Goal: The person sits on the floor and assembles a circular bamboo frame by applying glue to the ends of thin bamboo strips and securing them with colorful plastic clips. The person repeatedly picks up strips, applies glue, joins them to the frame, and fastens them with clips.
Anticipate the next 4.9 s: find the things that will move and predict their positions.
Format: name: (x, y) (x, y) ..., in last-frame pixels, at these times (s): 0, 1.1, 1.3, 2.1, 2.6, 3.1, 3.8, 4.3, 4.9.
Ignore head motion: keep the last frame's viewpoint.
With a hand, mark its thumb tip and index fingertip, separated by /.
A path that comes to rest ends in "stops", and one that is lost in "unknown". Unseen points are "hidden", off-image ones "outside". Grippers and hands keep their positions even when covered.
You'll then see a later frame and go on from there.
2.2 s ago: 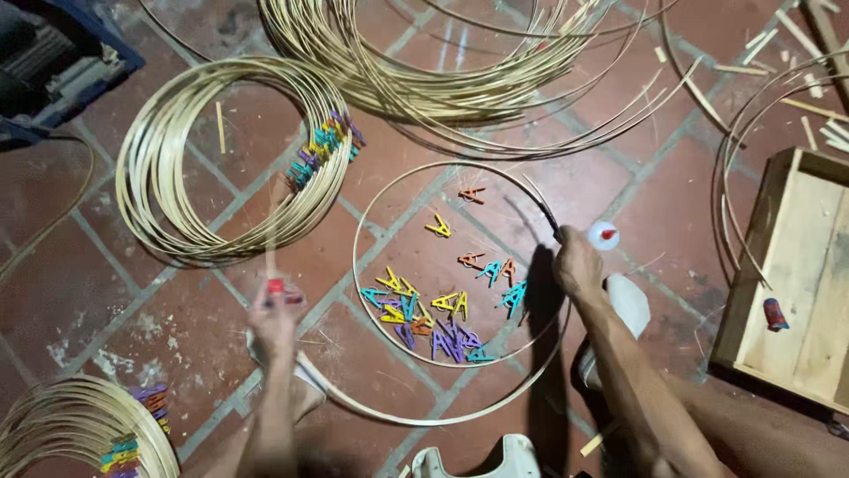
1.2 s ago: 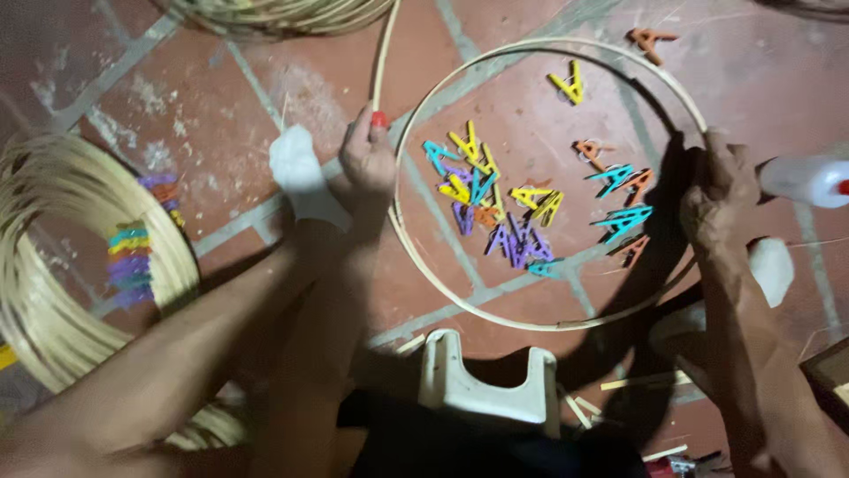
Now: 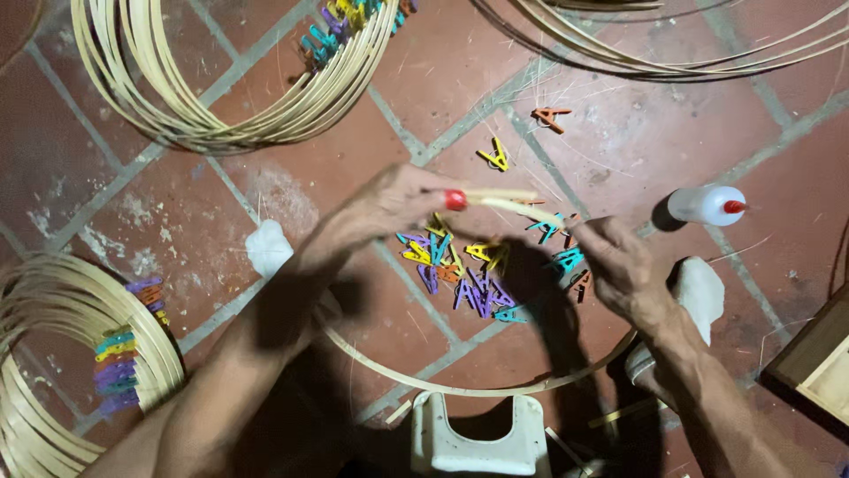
thin bamboo strip: (471, 392) (470, 416) (480, 423) outside outside (37, 0) (158, 156) (160, 186) (203, 168)
hoop with black taped joint: (475, 295) (480, 302) (474, 247) stops
white glue bottle with red nozzle: (706, 204) (706, 204) (706, 204) (706, 204) (706, 204) (724, 194) outside outside outside
left hand: (447, 199)/(463, 190) (476, 162)/(485, 152) (457, 194)/(478, 178) outside (494, 400)/(508, 369) outside/(338, 462) outside/(382, 421) outside/(382, 436) outside/(383, 417)
right hand: (587, 249)/(569, 221) (583, 198)/(576, 202) (599, 245)/(593, 248) outside (789, 207)/outside (691, 177)/(754, 160) outside/(495, 396) outside/(489, 424) (539, 447)/(523, 352)

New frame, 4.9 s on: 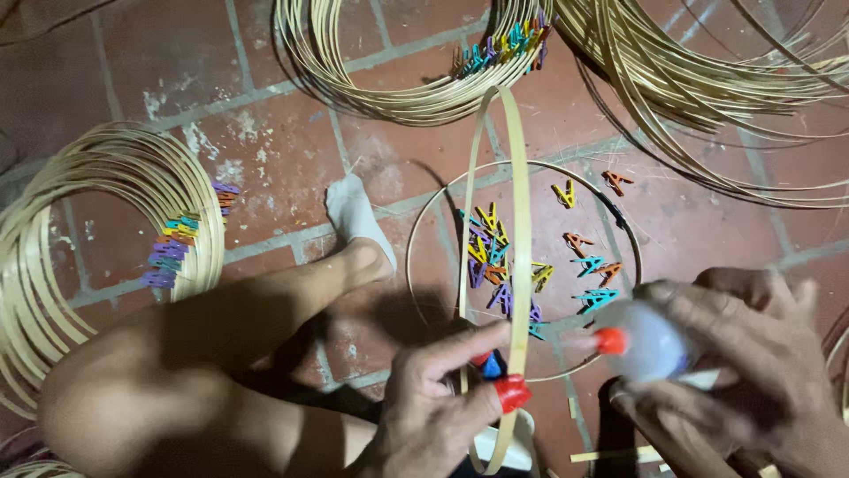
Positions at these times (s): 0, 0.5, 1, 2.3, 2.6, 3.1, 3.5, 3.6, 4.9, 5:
thin bamboo strip: (501, 89) (454, 80) (496, 105) (563, 98) (534, 113) (606, 132) (617, 180) (619, 181) outside outside
white glue bottle with red nozzle: (643, 341) (740, 296) (725, 289) (725, 289) (725, 289) (725, 289) (725, 289) (725, 289) (732, 307) (744, 295)
yellow plastic clip: (551, 279) (551, 279) (551, 279) (531, 394) (507, 389) (535, 414) outside outside (431, 77) (431, 73)
yellow plastic clip: (565, 194) (565, 194) (565, 194) (565, 194) (565, 194) (646, 179) (522, 417) (508, 440) (434, 74) (434, 70)
left hand: (514, 389)/(513, 329) (465, 366)/(464, 328) (479, 372)/(489, 337) (485, 409)/(506, 372) (451, 404)/(460, 375) (484, 417)/(492, 401) (512, 472)/(517, 453) outside/(514, 461) (408, 87)/(406, 89) (407, 93)/(407, 95)
right hand: (636, 391)/(669, 295) (718, 297)/(755, 294) (530, 290)/(547, 297) (570, 440)/(538, 376) (562, 214)/(564, 201) (650, 187)/(645, 176) (530, 430)/(511, 396) (511, 455)/(491, 414) (716, 298)/(756, 304) (725, 297)/(768, 299)

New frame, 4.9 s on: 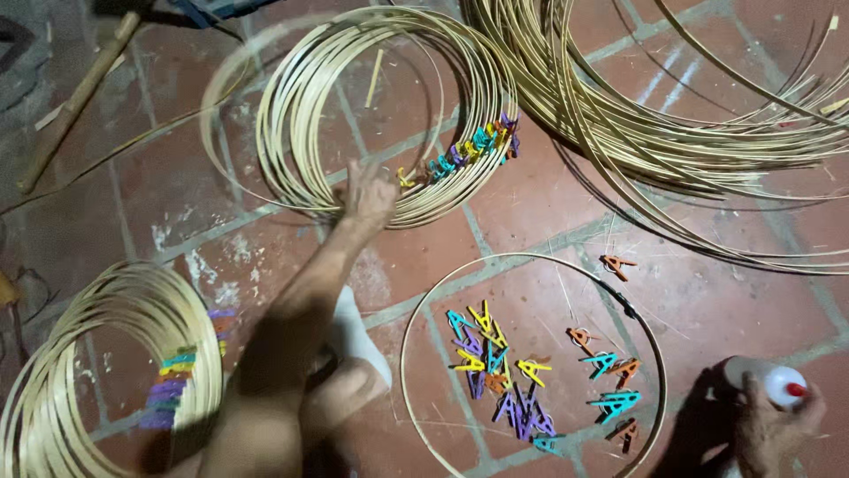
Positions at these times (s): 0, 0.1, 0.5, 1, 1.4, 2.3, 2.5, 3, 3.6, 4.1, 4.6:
thin bamboo strip: (232, 64) (248, 57) (309, 31) (274, 92) stops
thin bamboo strip: hidden hidden (702, 241) (661, 215) (643, 202) (519, 391) outside outside outside outside outside
hoop with black taped joint: (533, 378) (533, 378) (533, 378) (533, 378) (533, 378) (533, 378) (533, 378) (533, 378) (513, 370) (525, 386) (519, 395)
white glue bottle with red nozzle: (769, 382) (781, 368) (836, 390) stops
yellow plastic clip: (405, 179) (407, 171) (417, 161) (424, 179) stops
yellow plastic clip: (407, 175) (409, 167) (421, 161) (427, 179) stops
left hand: (385, 190)/(383, 191) (387, 192)/(388, 192) (389, 179)/(390, 170) (505, 283)/(511, 288) (550, 260)/(560, 269) (407, 308)/(430, 292) (360, 278)/(353, 256) (381, 284)/(381, 271) (391, 292)/(393, 280) (407, 273)/(405, 262) (434, 290)/(436, 276)
right hand: (749, 371)/(800, 374) (760, 368)/(812, 369) (794, 385)/(831, 403) (724, 182)/(731, 187) (713, 221)/(713, 223) outside (768, 372)/(774, 352) (636, 342)/(639, 327) (643, 353)/(640, 344) (656, 381)/(642, 348) (642, 362)/(630, 350)

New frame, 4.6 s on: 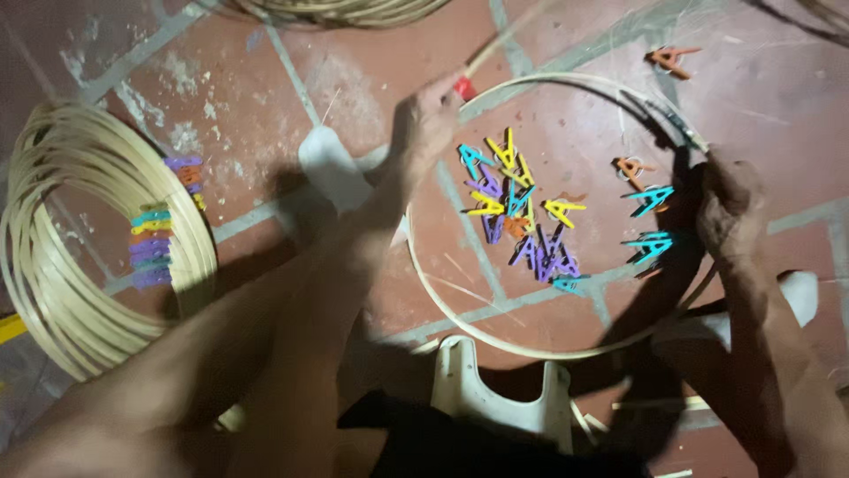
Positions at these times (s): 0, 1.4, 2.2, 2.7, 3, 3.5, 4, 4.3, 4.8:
thin bamboo strip: (544, 355) (594, 419) (573, 392) outside outside outside outside outside outside
hoop with black taped joint: (560, 216) (585, 310) (580, 222) stops
white glue bottle with red nozzle: outside outside outside outside outside outside outside outside (759, 344)
left hand: (458, 91)/(460, 71) (651, 286)/(666, 266) (581, 159)/(611, 133) outside outside (617, 401)/(627, 376) (543, 437)/(530, 410) outside (519, 423)/(511, 344)
right hand: (727, 170)/(712, 157) (730, 303)/(711, 290) (764, 226)/(742, 218) outside outside outside outside outside (739, 387)/(797, 296)

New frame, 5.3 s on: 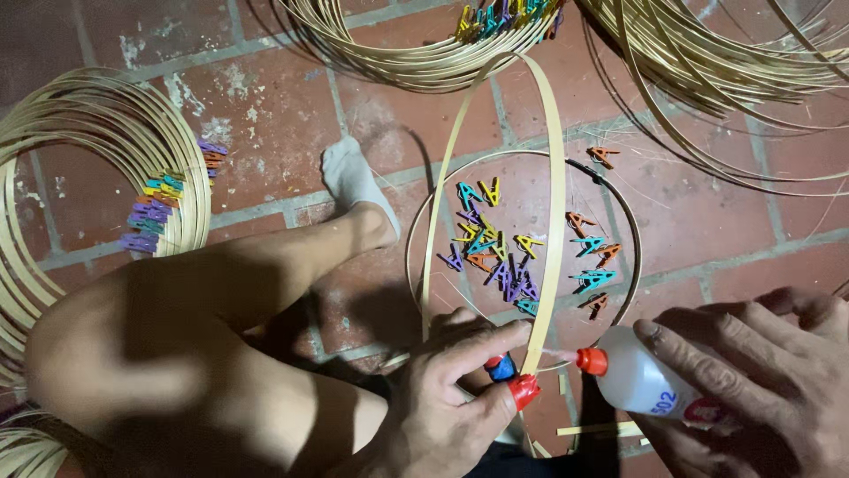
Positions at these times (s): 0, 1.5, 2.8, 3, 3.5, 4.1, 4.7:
thin bamboo strip: (521, 54) (533, 37) (628, 61) (636, 61) (575, 53) (614, 185) (621, 185)
white glue bottle with red nozzle: (653, 378) (737, 316) stops
orange plastic clip: (594, 304) (596, 321) (533, 379) (531, 386) (480, 360) (515, 418) (504, 421)
teal plastic clip: (592, 280) (592, 280) (592, 280) (592, 280) (592, 280) (689, 286) (486, 392)
teal plastic clip: (594, 284) (594, 284) (594, 284) (594, 284) (594, 284) (619, 315) (602, 328)
left hand: (523, 384)/(531, 328) (509, 378)/(506, 325) (511, 391)/(524, 347) (510, 397)/(521, 353) (468, 361)/(485, 317) (484, 419)/(495, 393) (429, 405)/(402, 315)
right hand: (660, 421)/(644, 323) (616, 328)/(637, 328) (571, 415)/(560, 351) (574, 408)/(557, 351) (624, 280)/(621, 268) (708, 298)/(686, 253) (632, 350)/(634, 249)

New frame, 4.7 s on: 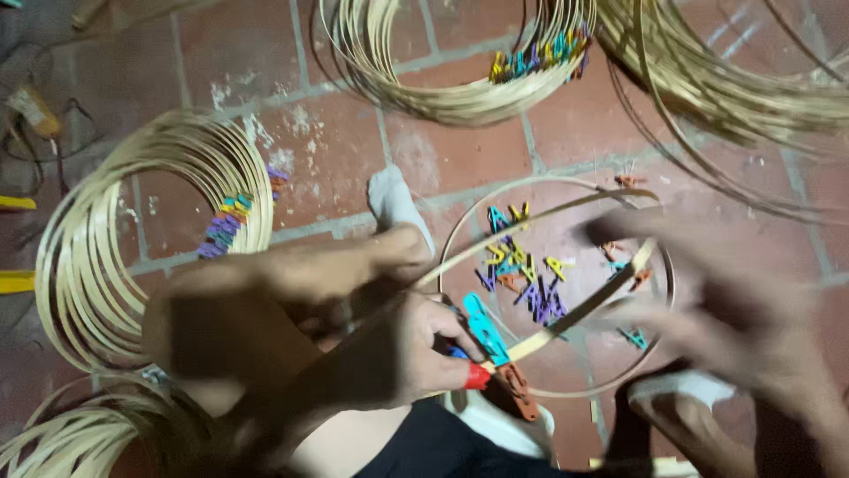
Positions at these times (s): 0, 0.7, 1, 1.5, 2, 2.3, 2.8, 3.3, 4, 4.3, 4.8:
thin bamboo strip: (624, 194) outside outside outside outside outside hidden hidden hidden hidden hidden
thin bamboo strip: hidden (703, 165) (703, 165) (718, 155) (625, 318) (521, 392) (500, 373) (533, 387) (503, 376) (519, 372) (554, 324)
orange plastic clip: (515, 390) (451, 43) (455, 76) hidden hidden hidden hidden hidden hidden hidden hidden
teal plastic clip: (484, 329) (466, 32) (465, 80) (481, 80) stops
left hand: (440, 341)/(418, 272) (452, 36)/(455, 34) (448, 89)/(455, 90) (475, 101)/(477, 92) (540, 132)/(547, 146) (465, 156)/(463, 146) (434, 191)/(435, 176) (450, 184)/(448, 169) (448, 215)/(455, 212) (479, 189)/(482, 205) (591, 202)/(590, 215)
right hand: (614, 307)/(609, 225) (719, 284)/(716, 291) (801, 231)/(780, 238) (817, 207)/(809, 210) outside (750, 346)/(764, 320) (691, 315)/(692, 304) (688, 315)/(689, 290) (671, 238)/(666, 231) (663, 227)/(657, 233) (647, 233)/(640, 237)

